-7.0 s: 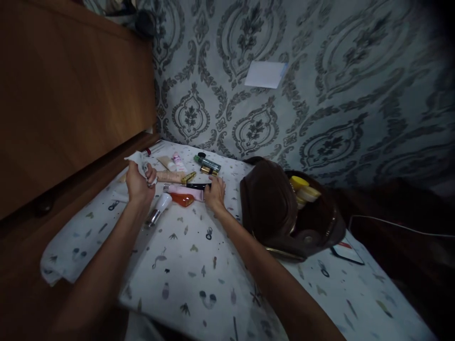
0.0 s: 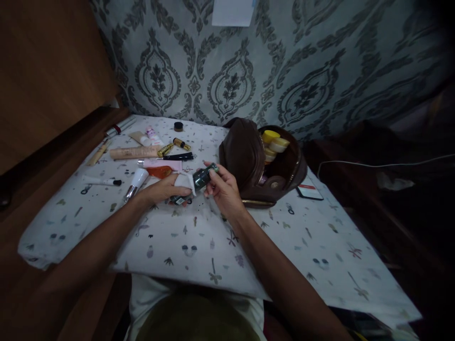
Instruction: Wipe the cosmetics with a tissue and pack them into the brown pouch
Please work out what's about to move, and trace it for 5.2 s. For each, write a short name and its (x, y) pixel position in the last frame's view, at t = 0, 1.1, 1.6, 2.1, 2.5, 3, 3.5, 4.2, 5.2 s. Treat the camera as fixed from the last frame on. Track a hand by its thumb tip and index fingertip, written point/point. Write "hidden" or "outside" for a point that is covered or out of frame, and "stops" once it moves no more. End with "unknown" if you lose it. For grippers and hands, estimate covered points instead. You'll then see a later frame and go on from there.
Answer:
white tissue: (185, 182) (189, 183) (186, 180) (189, 184) (191, 186) (188, 190) (203, 185) (268, 222) (267, 223)
dark bottle with green cap: (196, 183) (198, 181) (195, 181) (191, 181) (199, 177) (205, 176) (270, 173) (306, 155) (284, 169)
left hand: (193, 191)/(192, 192) (192, 170)/(198, 167) (186, 174)/(192, 170) unknown
right hand: (209, 169)/(205, 166) (195, 179)/(199, 172) (190, 186)/(198, 173) (192, 184)/(194, 169) (196, 177)/(202, 172) (210, 169)/(209, 167) (299, 154)/(288, 150) (312, 139)/(317, 138) (276, 169)/(280, 162)

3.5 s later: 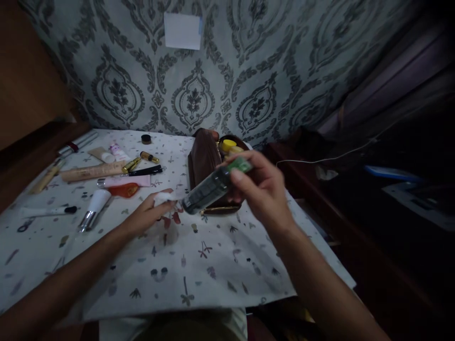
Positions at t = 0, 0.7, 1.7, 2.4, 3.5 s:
white tissue: (165, 201) (230, 228) (230, 229) (230, 227) (219, 224)
dark bottle with green cap: (215, 186) (250, 163) (239, 176) (235, 175) (233, 175)
left hand: (177, 200)/(181, 201) (220, 233)/(234, 198) (217, 232)/(232, 199) (218, 231)/(232, 196) (213, 230)/(225, 192)
right hand: (228, 170)/(227, 164) (249, 151)/(255, 149) (231, 177)/(235, 170) (230, 175)/(232, 167) (244, 171)/(239, 155)

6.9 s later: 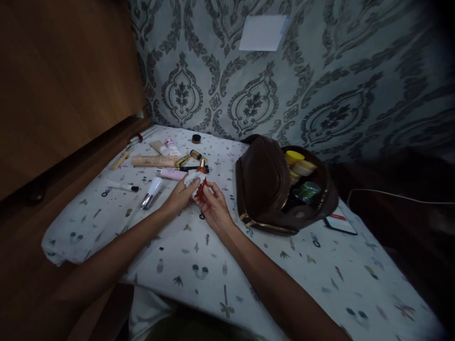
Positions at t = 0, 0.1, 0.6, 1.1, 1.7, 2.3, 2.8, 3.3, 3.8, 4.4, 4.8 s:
white tissue: (191, 182) (193, 180) (196, 183) (194, 185) (192, 186) (188, 191) (184, 196) (218, 225) (303, 231) (304, 206) (297, 203)
orange bottle with gold cap: (202, 184) (202, 182) (205, 177) (208, 191) (199, 192) (198, 194) (201, 191) (258, 229) outside (372, 182) (355, 196)
left hand: (200, 177)/(203, 178) (202, 178)/(204, 177) (205, 186)/(202, 180) unknown
right hand: (203, 187)/(203, 185) (203, 187)/(204, 184) (203, 187)/(205, 179) (213, 181)/(212, 182) (208, 184)/(208, 181) (205, 188)/(205, 182) (207, 197)/(204, 188) (273, 243)/(263, 222) (449, 187)/(419, 176) (355, 173)/(346, 171) (338, 190)/(331, 190)

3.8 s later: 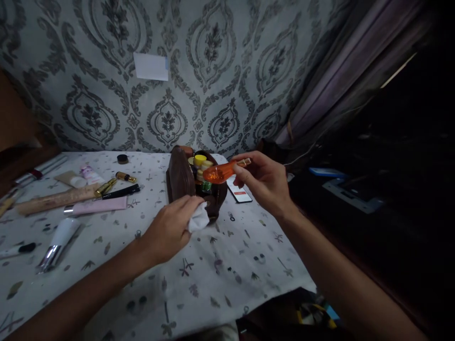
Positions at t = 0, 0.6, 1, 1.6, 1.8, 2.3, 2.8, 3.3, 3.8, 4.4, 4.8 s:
white tissue: (198, 218) (202, 197) (196, 196) (198, 194) (197, 193) (196, 193) (200, 196) (207, 199) (195, 208) (190, 210) (186, 211)
orange bottle with gold cap: (223, 171) (214, 172) (214, 184) hidden hidden hidden hidden (209, 171) (211, 173) (216, 170) (214, 169)
left hand: (188, 220)/(205, 204) (188, 192)/(209, 181) (181, 197)/(206, 183) (183, 197)/(209, 181) (183, 196)/(208, 180) (182, 197)/(208, 181) (186, 197)/(211, 180) (195, 195)/(207, 192) (181, 201)/(201, 196) (173, 203)/(200, 200) (167, 207)/(202, 199)
right hand: (231, 167)/(230, 162) (215, 166)/(215, 165) (215, 179)/(213, 180) (216, 192)/(214, 194) (216, 190)/(212, 191) (215, 190)/(210, 187) (215, 181)/(215, 182) (216, 157)/(214, 161) (218, 161)/(219, 164) (221, 162)/(221, 166) (222, 158)/(221, 162)

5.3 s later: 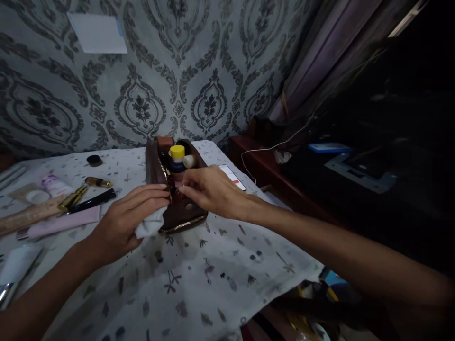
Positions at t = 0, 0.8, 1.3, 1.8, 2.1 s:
white tissue: (151, 223) (162, 202) (172, 205) (182, 208) (185, 204)
left hand: (150, 219)/(172, 205) (146, 203)/(177, 188) unknown
right hand: (181, 186)/(185, 190) (180, 196)/(186, 205) (193, 187)/(182, 180) (197, 188)/(192, 186) (198, 186)/(192, 186)

